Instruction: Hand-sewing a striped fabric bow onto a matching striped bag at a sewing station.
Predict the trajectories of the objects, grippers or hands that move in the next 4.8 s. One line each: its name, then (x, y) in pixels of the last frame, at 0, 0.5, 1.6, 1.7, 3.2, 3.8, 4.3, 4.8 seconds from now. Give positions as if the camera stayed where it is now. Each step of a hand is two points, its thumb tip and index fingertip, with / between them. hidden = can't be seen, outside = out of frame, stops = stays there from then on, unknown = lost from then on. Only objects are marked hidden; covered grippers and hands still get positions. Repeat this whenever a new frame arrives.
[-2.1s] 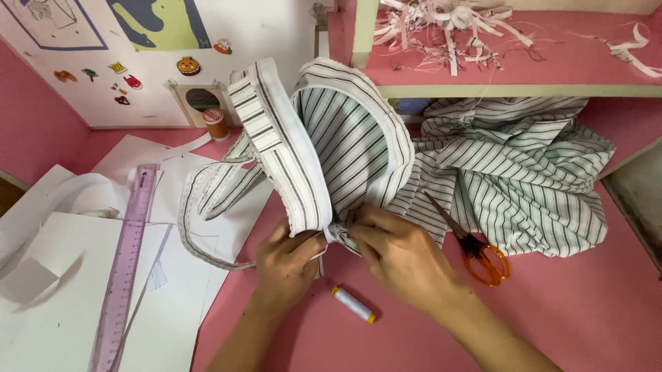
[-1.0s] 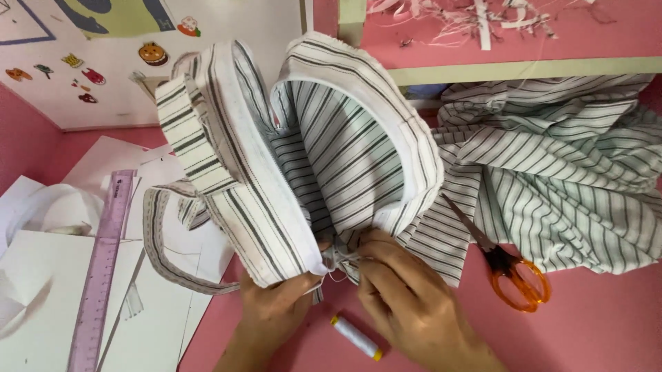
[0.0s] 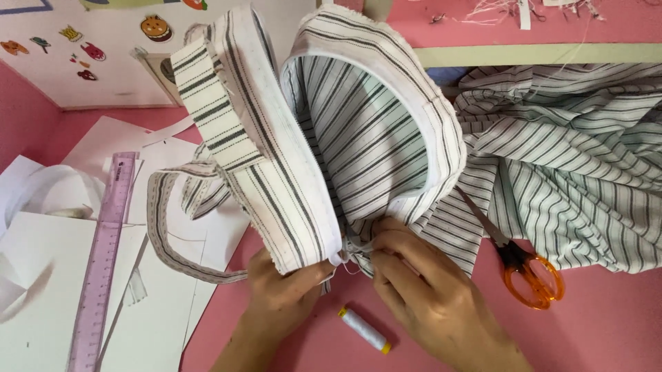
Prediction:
left hand: (322, 246)/(333, 266) (309, 244)/(334, 268) (309, 247)/(335, 271) (313, 247)/(334, 271) (314, 253)/(339, 272) stops
right hand: (370, 264)/(373, 259) (378, 259)/(380, 258) (401, 251)/(376, 247) (398, 250)/(376, 247) (409, 264)/(380, 244) (418, 261)/(372, 253) (406, 260)/(369, 248) (414, 261)/(368, 251)

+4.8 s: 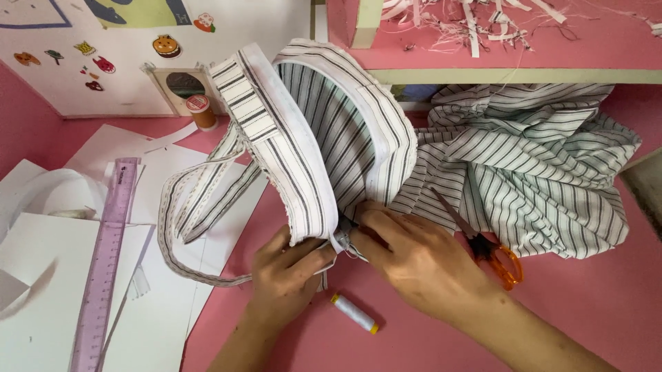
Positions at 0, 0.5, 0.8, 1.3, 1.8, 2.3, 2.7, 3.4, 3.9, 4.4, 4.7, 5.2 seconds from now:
left hand: (316, 238)/(335, 253) (320, 237)/(337, 251) (324, 237)/(339, 248) (320, 238)/(339, 250) (319, 239)/(339, 255) (318, 240)/(338, 252) (317, 240)/(339, 252) (317, 240)/(339, 254) (326, 242)/(341, 253) (313, 250)/(337, 261) (327, 253)/(336, 262) (329, 258)/(339, 264)
right hand: (397, 242)/(358, 233) (397, 240)/(363, 230) (382, 239)/(361, 231) (392, 231)/(364, 235) (383, 234)/(367, 237) (385, 243)/(365, 241) (384, 242)/(363, 240) (380, 242)/(354, 237) (359, 232)/(371, 253) (349, 229)/(348, 231) (335, 234)/(346, 228) (321, 238)/(338, 234)

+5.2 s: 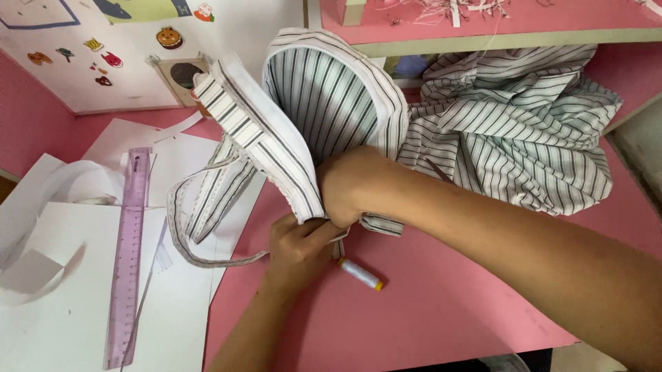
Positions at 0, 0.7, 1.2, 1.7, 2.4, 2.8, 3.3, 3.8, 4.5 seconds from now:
sewing needle with white thread: hidden hidden (367, 183) (379, 198) (356, 219) (353, 225) (370, 255) (388, 288) (353, 160)
left hand: (332, 222)/(341, 227) (326, 216)/(337, 225) (330, 217)/(340, 223) (329, 218)/(339, 223) (328, 218)/(340, 224) (315, 224)/(338, 224) (311, 227)/(337, 222) (308, 231)/(344, 222) (328, 221)/(345, 227)
right hand: (323, 204)/(339, 201) (337, 206)/(353, 198) (362, 188)/(350, 184) (371, 205)/(356, 201) (364, 238)/(358, 230) (345, 240)/(350, 248) (371, 258)/(371, 279) (392, 291)/(389, 307) (352, 163)/(347, 186)

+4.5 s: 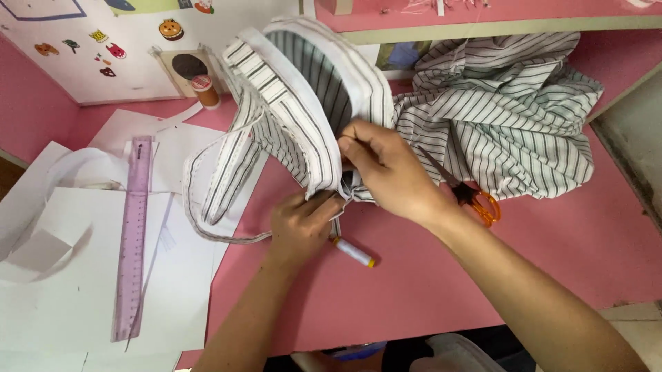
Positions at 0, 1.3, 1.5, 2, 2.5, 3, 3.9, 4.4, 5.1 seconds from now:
striped fabric zipper bag: (308, 105) (306, 102) (305, 105) (297, 102) (298, 101) (293, 95) (303, 94) (297, 96) (296, 98)
sewing needle with white thread: (346, 137) (363, 166) (339, 145) (379, 187) (379, 189) (378, 157) (368, 187) (391, 169) (380, 183)
left hand: (325, 199)/(341, 205) (322, 191)/(335, 202) (322, 196)/(337, 204) (316, 194)/(324, 198) (327, 190)/(327, 195) (353, 198)/(343, 179) (330, 183)/(345, 182) (336, 184)/(341, 175) (327, 186)/(338, 188)
right hand: (346, 140)/(341, 162) (372, 136)/(363, 150) (344, 122)/(335, 137) (387, 173)/(383, 180) (387, 175)/(383, 180) (390, 134)/(380, 139) (379, 157)/(372, 171) (398, 150)/(393, 157) (387, 164)/(382, 173)

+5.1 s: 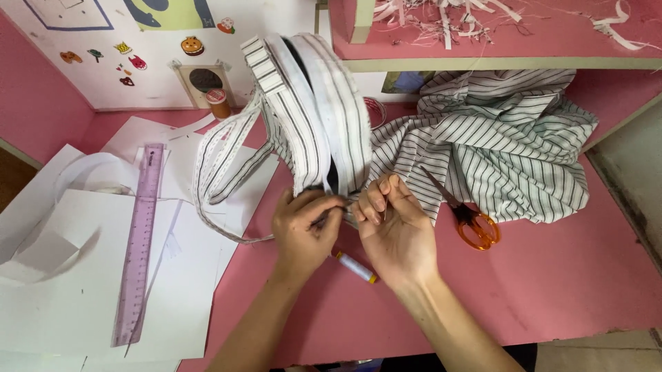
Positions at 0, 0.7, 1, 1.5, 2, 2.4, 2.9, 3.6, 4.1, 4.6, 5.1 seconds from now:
sewing needle with white thread: (387, 200) (377, 179) (366, 159) (361, 157) (410, 213) (411, 193) (387, 193) (366, 194) (354, 202) stops
left hand: (335, 201)/(346, 203) (340, 208)/(334, 199) (341, 210)/(325, 213) (344, 209)/(325, 206) (344, 206)/(318, 219) (347, 205)/(324, 222) (345, 203)/(326, 217) (333, 207)/(343, 208) (333, 207)/(338, 214) (331, 206)/(343, 213) (335, 205)/(349, 211)
right hand: (394, 183)/(389, 191) (387, 162)/(382, 169) (377, 130)/(369, 140) (369, 130)/(359, 141) (411, 221)/(404, 230) (422, 185)/(427, 175) (393, 207)/(391, 186) (381, 195)/(375, 191) (372, 202)/(362, 200) (371, 203)/(357, 201) (364, 207)/(357, 204)

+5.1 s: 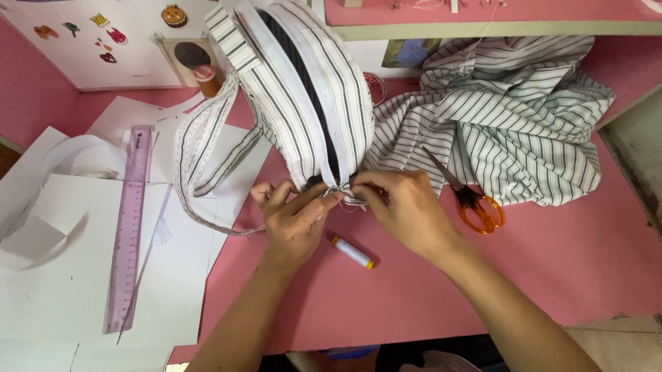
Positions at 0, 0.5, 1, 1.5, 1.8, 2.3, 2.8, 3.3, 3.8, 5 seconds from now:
sewing needle with white thread: (345, 188) (348, 185) (350, 181) (353, 177) (349, 182) (344, 197) (344, 198) (359, 210) (366, 221) (351, 185)
left hand: (327, 189)/(342, 196) (326, 188)/(339, 201) (330, 190)/(338, 207) (330, 192)/(348, 196) (333, 193)/(348, 196) (332, 194)/(341, 194) (338, 191)/(346, 191) (336, 188)/(337, 180) (347, 191)/(316, 213) (337, 193)/(318, 214)
right hand: (360, 191)/(352, 188) (338, 191)/(325, 191) (335, 193)/(346, 201) (365, 170)/(357, 165) (358, 183)/(348, 177) (345, 208)/(342, 198) (346, 204)/(356, 190) (366, 219)/(359, 211) (381, 230)/(367, 235) (363, 179)/(351, 179)

